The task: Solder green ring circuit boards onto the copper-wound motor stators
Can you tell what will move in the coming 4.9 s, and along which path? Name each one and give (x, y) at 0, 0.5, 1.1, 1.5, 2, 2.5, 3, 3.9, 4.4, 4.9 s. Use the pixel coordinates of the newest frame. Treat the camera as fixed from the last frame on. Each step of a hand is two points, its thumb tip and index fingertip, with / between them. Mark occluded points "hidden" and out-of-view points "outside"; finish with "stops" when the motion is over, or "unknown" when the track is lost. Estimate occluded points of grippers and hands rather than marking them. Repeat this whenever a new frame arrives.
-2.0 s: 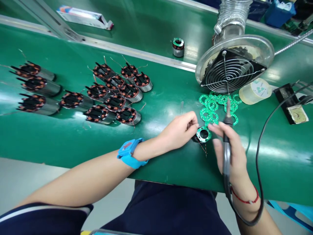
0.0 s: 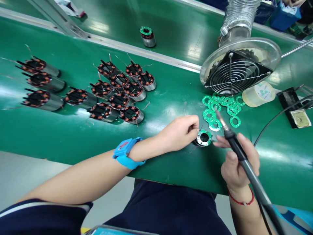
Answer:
soldering iron: (243, 160) (225, 146) (221, 158) (247, 169) (244, 170) (226, 148) (222, 153) (225, 151) (221, 143) (230, 135)
copper-wound stator with green ring board: (203, 138) (208, 134) (203, 136) (204, 137) (205, 136) (205, 137) (205, 136) (211, 136) (181, 90) (179, 68)
left hand: (194, 130)/(194, 134) (196, 134)/(197, 136) (200, 129)/(198, 133) (197, 129)/(194, 135) (195, 130)/(193, 133) (197, 133)/(201, 129) (205, 144)/(211, 132) (201, 146)/(212, 130) (182, 103)/(179, 76) (139, 123)/(141, 115)
right hand: (223, 152)/(231, 136) (206, 143)/(216, 123) (209, 145)/(207, 131) (229, 162)/(230, 147) (224, 161)/(226, 149) (208, 142)/(218, 125) (210, 145)/(215, 131) (208, 141)/(217, 127) (212, 138)/(212, 126) (219, 132)/(223, 120)

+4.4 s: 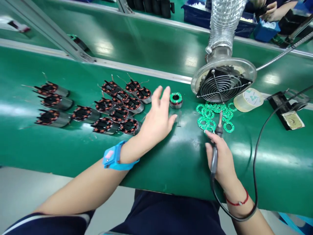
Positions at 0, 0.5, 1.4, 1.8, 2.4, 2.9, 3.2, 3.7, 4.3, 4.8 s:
soldering iron: (216, 149) (225, 140) (214, 144) (213, 146) (238, 169) (236, 166) (236, 167) (235, 167) (235, 167) (238, 168)
copper-wound stator with green ring board: (176, 100) (172, 81) stops
copper-wound motor stator: (130, 127) (132, 126) (196, 140) (183, 132) (192, 130) (193, 130) stops
left hand: (177, 112)/(172, 89) (137, 134)/(140, 126) (194, 150)/(202, 135) (182, 140)/(189, 125) (190, 136)/(199, 127) (189, 132)/(201, 126) (189, 133)/(201, 126) (190, 133)/(201, 125) (192, 134)/(201, 124) (192, 133)/(203, 127)
right hand: (207, 144)/(206, 133) (214, 138)/(217, 126) (207, 145)/(204, 133) (208, 144)/(204, 133) (222, 158)/(223, 153) (222, 156)/(222, 153) (221, 156)/(222, 154) (221, 158)/(223, 153) (221, 158)/(223, 153) (223, 157)/(227, 153)

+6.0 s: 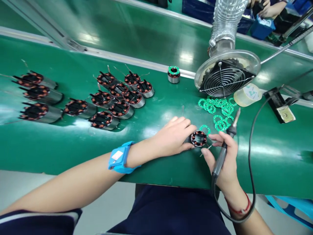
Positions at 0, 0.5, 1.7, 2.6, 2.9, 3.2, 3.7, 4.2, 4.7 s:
soldering iron: (224, 150) (225, 141) (221, 144) (213, 141) (213, 149) (232, 153) (235, 155) (217, 139) (210, 149)
copper-wound motor stator: (198, 138) (202, 136) (203, 135) (200, 135) (197, 137) (198, 136) (199, 136) (204, 132) (198, 136)
green ring circuit board: (207, 149) (215, 136) (203, 136) (201, 133) (198, 136) (200, 135) (200, 135) (206, 132) (199, 135)
left hand: (192, 146)/(193, 133) (194, 135)/(200, 134) (203, 139)/(210, 133) (195, 129)/(194, 132) (196, 129)/(195, 132) (190, 129)/(189, 131) (189, 129)/(190, 131) (195, 135)/(194, 131) (198, 130)/(197, 132)
right hand: (201, 149)/(216, 131) (208, 139)/(217, 123) (209, 140)/(214, 129) (199, 140)/(202, 123) (202, 143)/(199, 129) (218, 147)/(219, 133) (223, 151)/(226, 136) (202, 139)/(209, 120) (199, 143)/(198, 128)

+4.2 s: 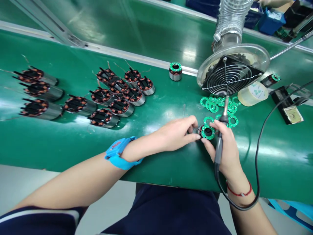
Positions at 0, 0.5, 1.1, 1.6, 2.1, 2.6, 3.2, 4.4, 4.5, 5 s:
soldering iron: (220, 140) (212, 150) (239, 157) (239, 166) (241, 162) (211, 149) (214, 145) (238, 164) (241, 165) (221, 147)
copper-wound motor stator: (206, 133) (200, 137) (199, 138) (199, 138) (199, 138) (198, 139) (201, 137) stops
green ring circuit board: (208, 132) (201, 136) (200, 137) (200, 137) (200, 138) (199, 138) (202, 136) stops
left hand: (196, 135)/(196, 130) (200, 130)/(198, 132) (191, 130)/(192, 135) (192, 131)/(187, 140) (191, 132)/(188, 140) (189, 133)/(186, 141) (197, 132)/(197, 136) (193, 128)/(193, 131) (193, 128)/(193, 131) (197, 142)/(202, 129)
right hand: (203, 140)/(212, 120) (200, 144)/(201, 128) (225, 152)/(224, 139) (227, 163)/(221, 152) (225, 156)/(223, 139) (198, 146)/(198, 130) (196, 143)/(207, 124) (226, 160)/(220, 147) (227, 157)/(225, 143) (205, 143)/(215, 128)

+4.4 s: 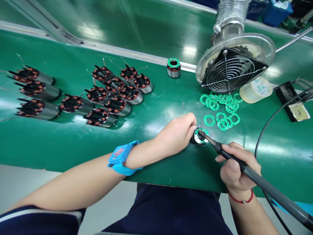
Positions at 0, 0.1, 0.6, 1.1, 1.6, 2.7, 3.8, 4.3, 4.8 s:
soldering iron: (240, 165) (242, 166) (221, 147) (219, 155) (220, 145) (246, 140) (255, 147) (227, 135) (222, 136)
copper-wound motor stator: (200, 136) (200, 136) (198, 136) (205, 137) (214, 136) (221, 126) (58, 9) stops
copper-wound motor stator: (143, 84) (143, 84) (143, 84) (143, 84) (143, 84) (143, 84) (145, 81) (185, 124) (195, 130)
green ring circuit board: (201, 136) (202, 135) (201, 135) (208, 136) (219, 134) (225, 127) (49, 0) stops
left hand: (192, 127)/(192, 130) (192, 127)/(192, 130) (196, 141)/(202, 128) (200, 141)/(208, 129) (199, 139)/(208, 125) (205, 132)/(211, 118) (153, 81)/(146, 79) (182, 123)/(183, 119) (194, 139)/(200, 125)
right hand: (226, 160)/(220, 147) (227, 158)/(225, 142) (205, 142)/(215, 126) (204, 144)/(212, 129) (205, 138)/(215, 124) (231, 134)/(239, 120) (241, 137)/(246, 125) (217, 132)/(218, 121) (215, 132)/(213, 120)

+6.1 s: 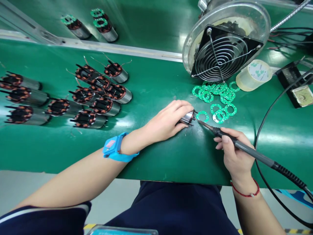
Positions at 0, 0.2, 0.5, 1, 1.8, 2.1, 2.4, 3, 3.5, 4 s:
soldering iron: (239, 144) (239, 145) (235, 144) (229, 137) (226, 140) (218, 131) (212, 130) (217, 138) (214, 141) (206, 134)
copper-wound motor stator: (187, 117) (187, 116) (188, 118) (189, 127) (193, 130) (194, 125) (194, 122) (195, 127) (195, 128) (190, 126)
green ring circuit board: (202, 117) (202, 117) (202, 117) (202, 124) (211, 133) (207, 121) (201, 121) (199, 127) (197, 129) (195, 125)
left hand: (186, 122)/(195, 111) (186, 122)/(195, 112) (187, 123)/(195, 113) (192, 137)/(197, 122) (187, 134)/(184, 140) (188, 125)/(196, 120) (190, 125)/(199, 116) (201, 132)/(206, 125) (196, 133)/(204, 128) (184, 133)/(185, 127)
right hand: (220, 136)/(220, 130) (221, 137)/(222, 129) (220, 136)/(224, 123) (210, 125)/(216, 111) (206, 140)/(215, 119) (205, 128)/(208, 108) (198, 126)/(199, 108) (204, 134)/(211, 115) (202, 135)/(207, 119) (197, 133)/(195, 112)

